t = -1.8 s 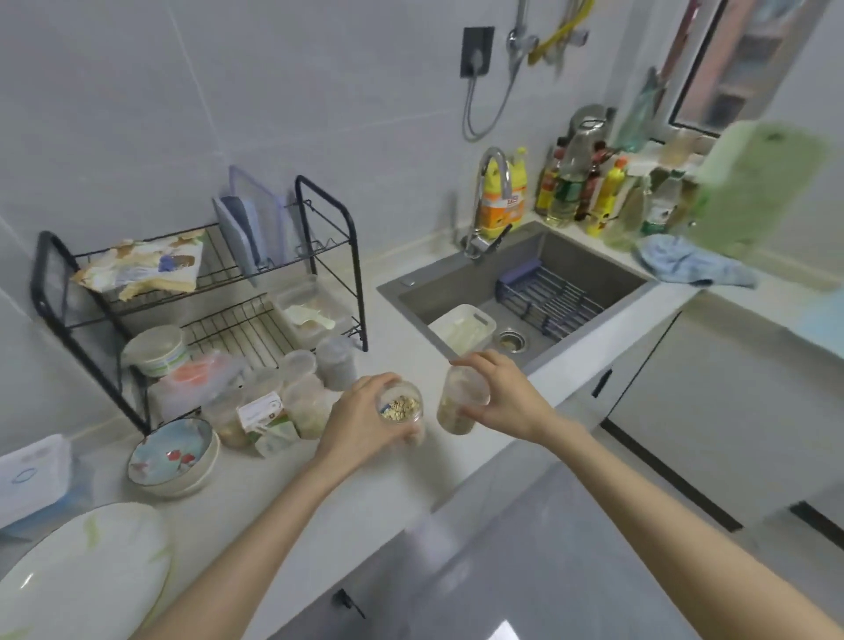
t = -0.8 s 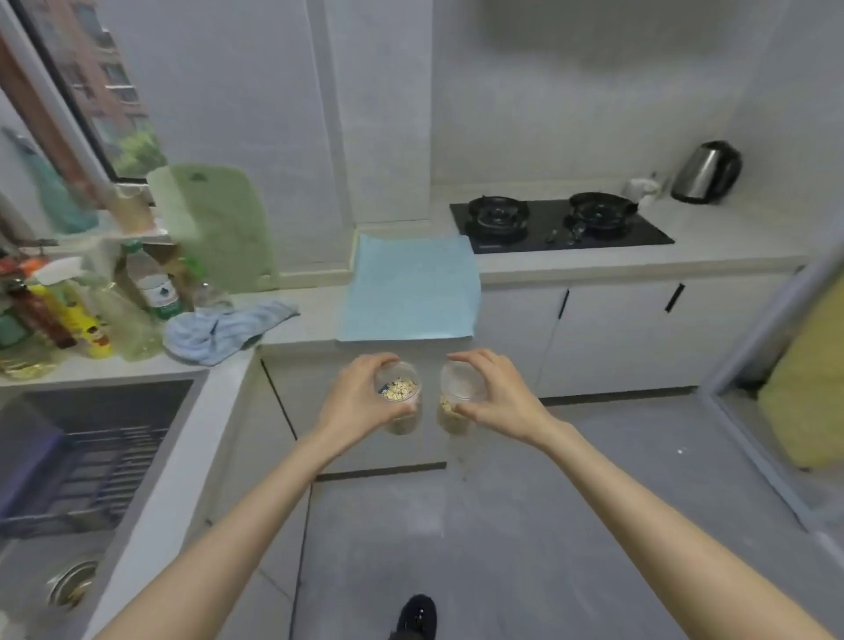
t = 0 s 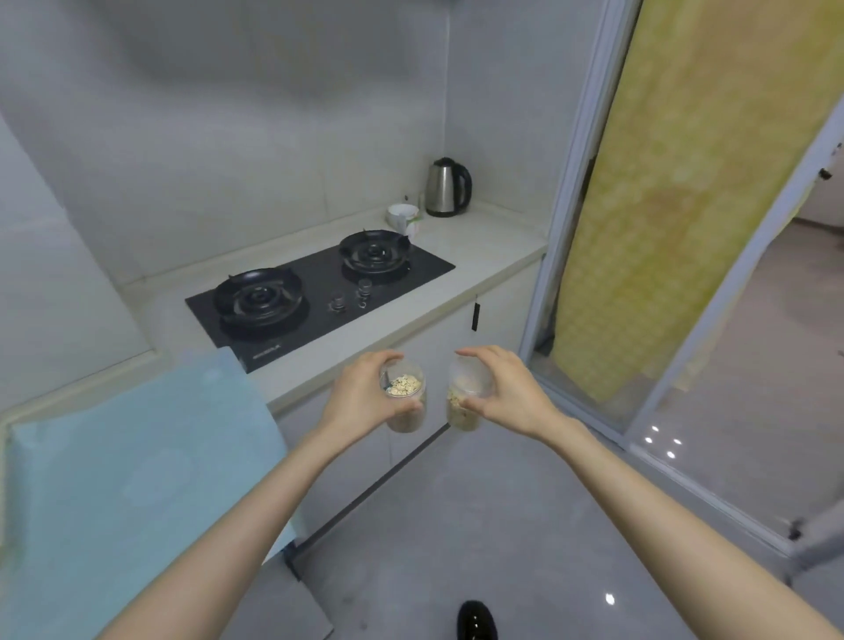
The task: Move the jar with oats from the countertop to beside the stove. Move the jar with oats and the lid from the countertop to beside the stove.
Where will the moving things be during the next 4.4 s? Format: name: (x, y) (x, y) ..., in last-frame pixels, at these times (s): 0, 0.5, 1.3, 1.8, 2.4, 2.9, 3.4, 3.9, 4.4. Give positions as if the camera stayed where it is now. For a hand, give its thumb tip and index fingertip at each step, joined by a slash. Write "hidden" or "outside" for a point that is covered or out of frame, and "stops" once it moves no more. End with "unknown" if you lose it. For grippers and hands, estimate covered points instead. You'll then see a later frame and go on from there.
open clear jar with oats: (404, 397) (462, 276) (455, 213) (439, 199) (433, 201) (431, 204) (433, 208) (433, 208) hidden
lidded clear jar with oats: (467, 393) (507, 274) (484, 210) (460, 188) (442, 182) (438, 185) (447, 175) (459, 163) hidden
left hand: (423, 405)/(405, 354) (477, 283)/(460, 254) (464, 214)/(455, 200) (448, 199)/(437, 191) (442, 199)/(429, 195) (439, 199)/(424, 198) (418, 177)/(408, 170) (391, 212)/(376, 207) (429, 342)/(404, 346)
right hand: (463, 398)/(459, 349) (505, 281)/(500, 249) (483, 217)/(478, 198) (458, 197)/(453, 184) (440, 199)/(432, 189) (436, 203)/(427, 196) (425, 177)/(416, 171) (394, 205)/(381, 200) (406, 312)/(388, 316)

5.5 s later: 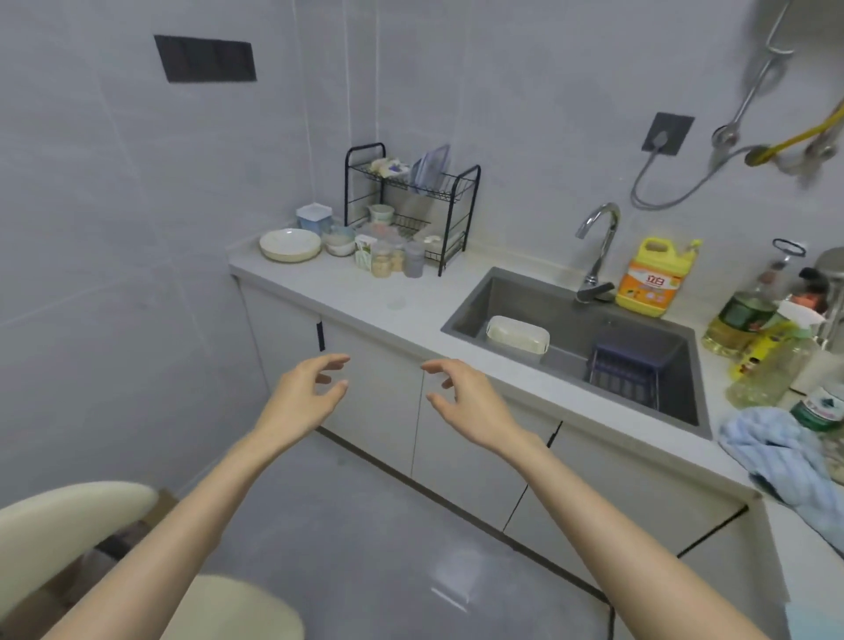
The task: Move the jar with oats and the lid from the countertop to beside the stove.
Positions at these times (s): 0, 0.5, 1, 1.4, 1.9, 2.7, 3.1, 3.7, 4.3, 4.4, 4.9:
lidded clear jar with oats: (381, 260) (381, 260) (381, 260) (381, 260) (384, 258) (409, 258) (442, 296) (512, 467) outside outside hidden
round clear plastic lid: hidden hidden (398, 313) (398, 313) (410, 289) (427, 279) (455, 325) (498, 550) outside outside hidden
left hand: (346, 380)/(349, 354) (331, 283)/(335, 268) (347, 256)/(350, 246) (363, 249)/(367, 238) (378, 256)/(387, 238) (397, 254)/(414, 240) (429, 290)/(457, 278) (488, 457)/(546, 458) outside outside unknown
right hand: (428, 390)/(422, 363) (386, 295)/(383, 280) (387, 294)/(395, 282) (385, 303)/(392, 291) (393, 274)/(410, 266) (406, 263)/(429, 256) (435, 305)/(462, 300) (475, 506)/(526, 534) outside unknown

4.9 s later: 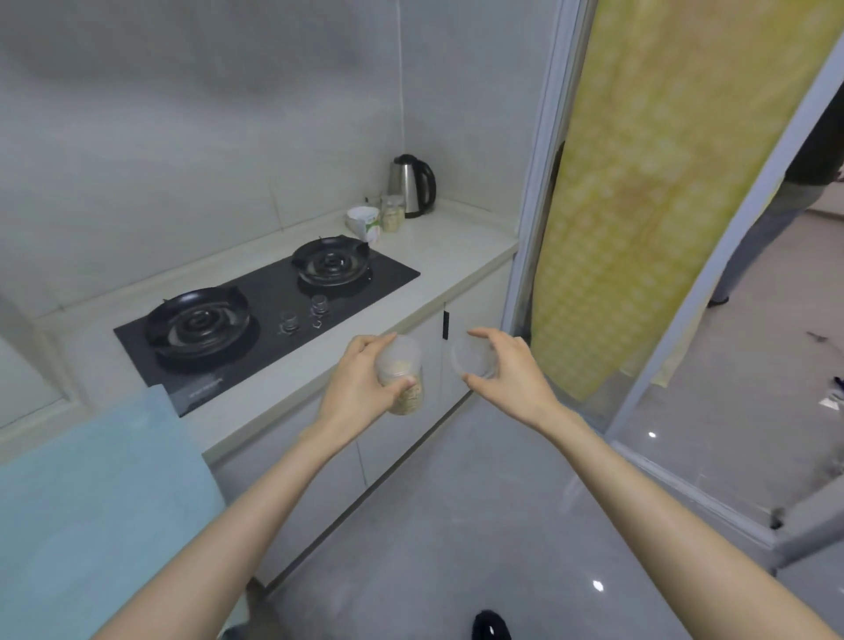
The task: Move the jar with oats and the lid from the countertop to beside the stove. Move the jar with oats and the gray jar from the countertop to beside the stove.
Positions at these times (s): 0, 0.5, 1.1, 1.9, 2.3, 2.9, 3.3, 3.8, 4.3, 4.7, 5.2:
lidded clear jar with oats: (401, 375) (440, 259) (423, 223) (396, 213) (390, 211) (391, 208) (391, 208) hidden hidden hidden hidden
round clear plastic lid: (472, 356) (495, 251) (462, 217) (416, 214) (408, 223) (409, 210) hidden hidden hidden hidden hidden
left hand: (415, 376)/(395, 329) (452, 259)/(435, 231) (429, 223)/(416, 202) (403, 213)/(388, 202) (394, 212)/(379, 202) (387, 195)/(376, 187) (370, 209)/(356, 204) (405, 288)/(384, 292) (588, 465)/(583, 499) outside unknown
right hand: (465, 370)/(471, 326) (489, 259)/(490, 230) (458, 222)/(457, 204) (417, 219)/(411, 210) (410, 228)/(403, 224) (405, 207)/(397, 205) (382, 202)/(372, 200) (384, 262)/(370, 265) (479, 409)/(471, 430) outside unknown

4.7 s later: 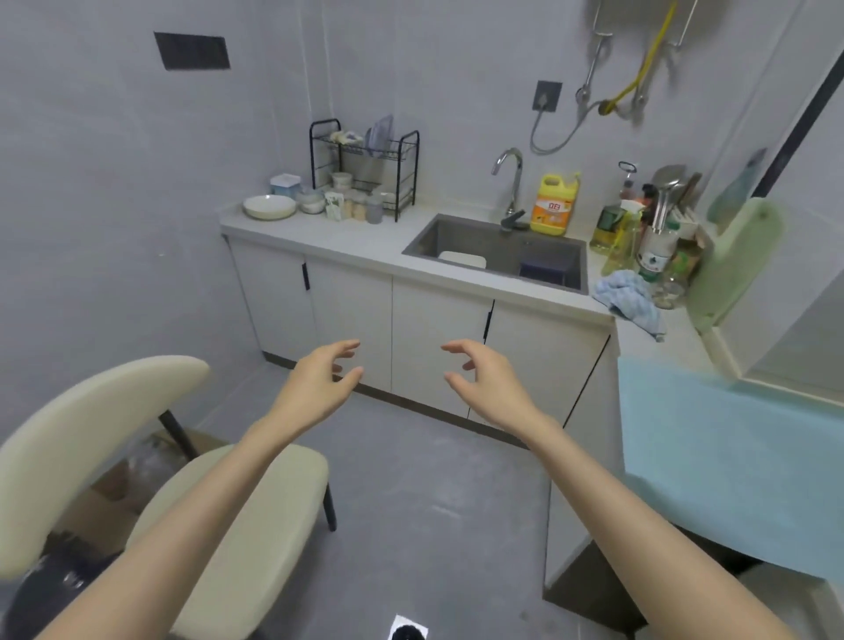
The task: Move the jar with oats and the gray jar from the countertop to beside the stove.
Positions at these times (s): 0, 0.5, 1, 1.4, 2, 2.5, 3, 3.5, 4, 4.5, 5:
lidded clear jar with oats: (359, 207) (359, 207) (359, 207) (359, 207) (359, 202) (366, 216) (381, 210) (428, 216) (474, 260) (508, 363) outside
gray jar: (373, 209) (373, 209) (373, 209) (373, 209) (374, 205) (376, 216) (387, 215) (424, 221) (454, 265) (453, 363) (493, 630)
left hand: (362, 368)/(359, 339) (346, 242)/(342, 226) (338, 202)/(336, 190) (343, 188)/(341, 177) (355, 189)/(357, 178) (358, 203)/(368, 191) (371, 200)/(382, 191) (414, 211)/(435, 202) (460, 260)/(492, 252) (493, 360)/(544, 368) (576, 615)/outside
right hand: (447, 372)/(442, 344) (406, 249)/(404, 233) (383, 207)/(382, 194) (378, 190)/(380, 180) (373, 195)/(375, 185) (370, 206)/(376, 196) (378, 206)/(391, 199) (419, 218)/(439, 211) (454, 271)/(483, 268) (463, 375)/(491, 393) (509, 626)/outside

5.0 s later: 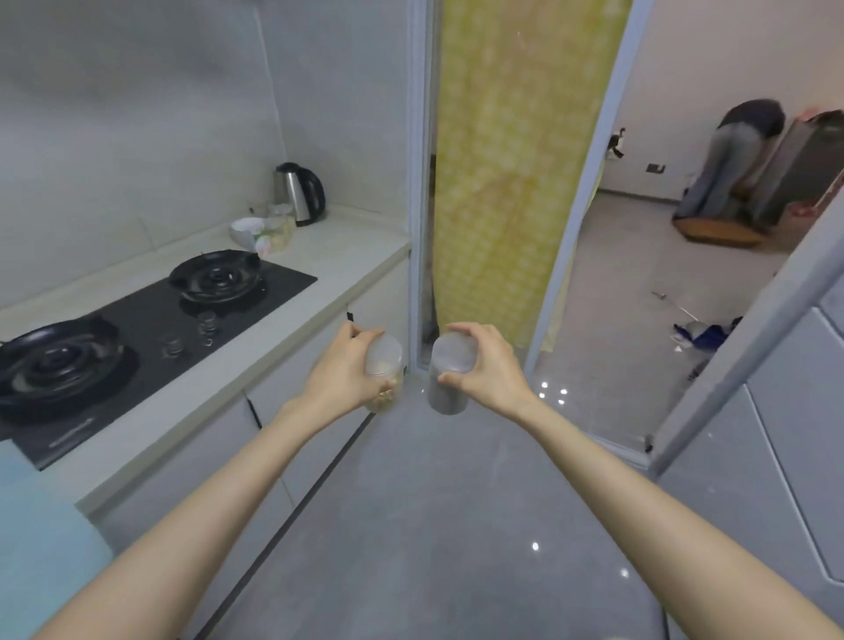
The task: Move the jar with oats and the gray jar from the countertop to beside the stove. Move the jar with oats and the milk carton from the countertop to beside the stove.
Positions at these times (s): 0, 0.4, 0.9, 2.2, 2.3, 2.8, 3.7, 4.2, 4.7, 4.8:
lidded clear jar with oats: (384, 371) (401, 301) (379, 238) (306, 196) (306, 196) (308, 185) (319, 171) hidden hidden hidden
gray jar: (451, 372) (449, 295) (427, 229) (328, 183) (328, 186) (330, 176) (341, 173) hidden hidden hidden
left hand: (396, 380)/(381, 325) (410, 304)/(400, 267) (385, 242)/(374, 219) (308, 207)/(297, 197) (308, 207)/(297, 197) (304, 197)/(296, 189) (247, 239)/(225, 235) (293, 372)/(261, 385) outside outside
right hand: (440, 376)/(449, 325) (440, 297)/(451, 264) (419, 238)/(421, 217) (328, 203)/(327, 193) (328, 206)/(326, 196) (329, 199)/(326, 195) (255, 231)/(240, 229) (259, 347)/(240, 356) outside outside

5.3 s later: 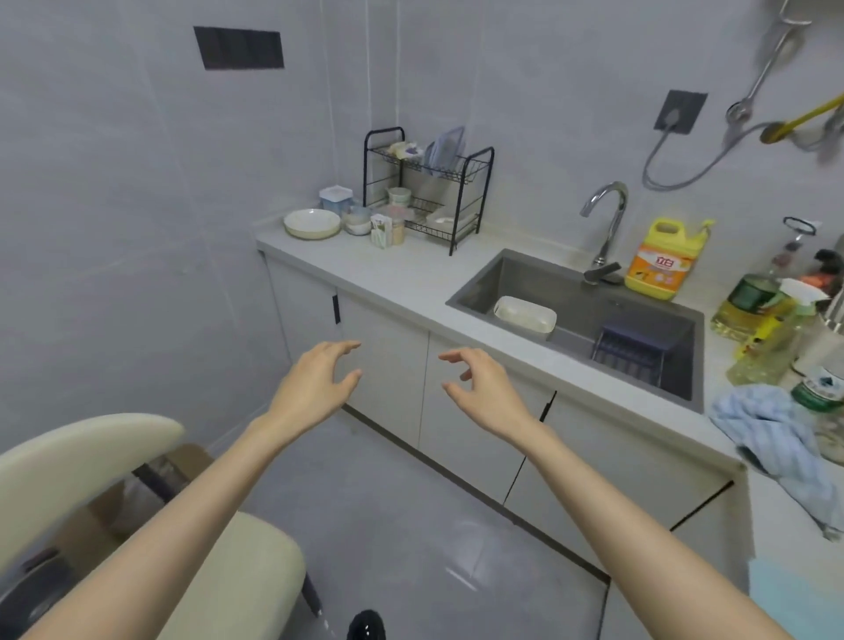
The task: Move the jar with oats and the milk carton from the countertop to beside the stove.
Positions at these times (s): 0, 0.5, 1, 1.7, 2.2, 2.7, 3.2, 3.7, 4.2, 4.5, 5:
lidded clear jar with oats: hidden hidden hidden (374, 203) (380, 212) (378, 210) (388, 207) (438, 242) (500, 338) (563, 436) outside
small white and green milk carton: (381, 231) (381, 231) (381, 231) (379, 227) (381, 232) (387, 237) (410, 246) (446, 294) (478, 414) (512, 536) outside
left hand: (359, 368)/(358, 337) (346, 251)/(344, 233) (346, 217)/(346, 205) (359, 210)/(368, 198) (374, 217)/(387, 208) (375, 217)/(386, 205) (387, 211)/(401, 200) (432, 246)/(457, 230) (481, 338)/(532, 329) (537, 430)/(612, 438) outside
right hand: (445, 380)/(441, 355) (402, 261)/(400, 248) (385, 220)/(385, 210) (379, 219)/(383, 211) (374, 223)/(383, 218) (381, 225)/(391, 223) (401, 231)/(414, 232) (435, 274)/(457, 276) (466, 372)/(484, 395) (503, 483)/(516, 513) outside

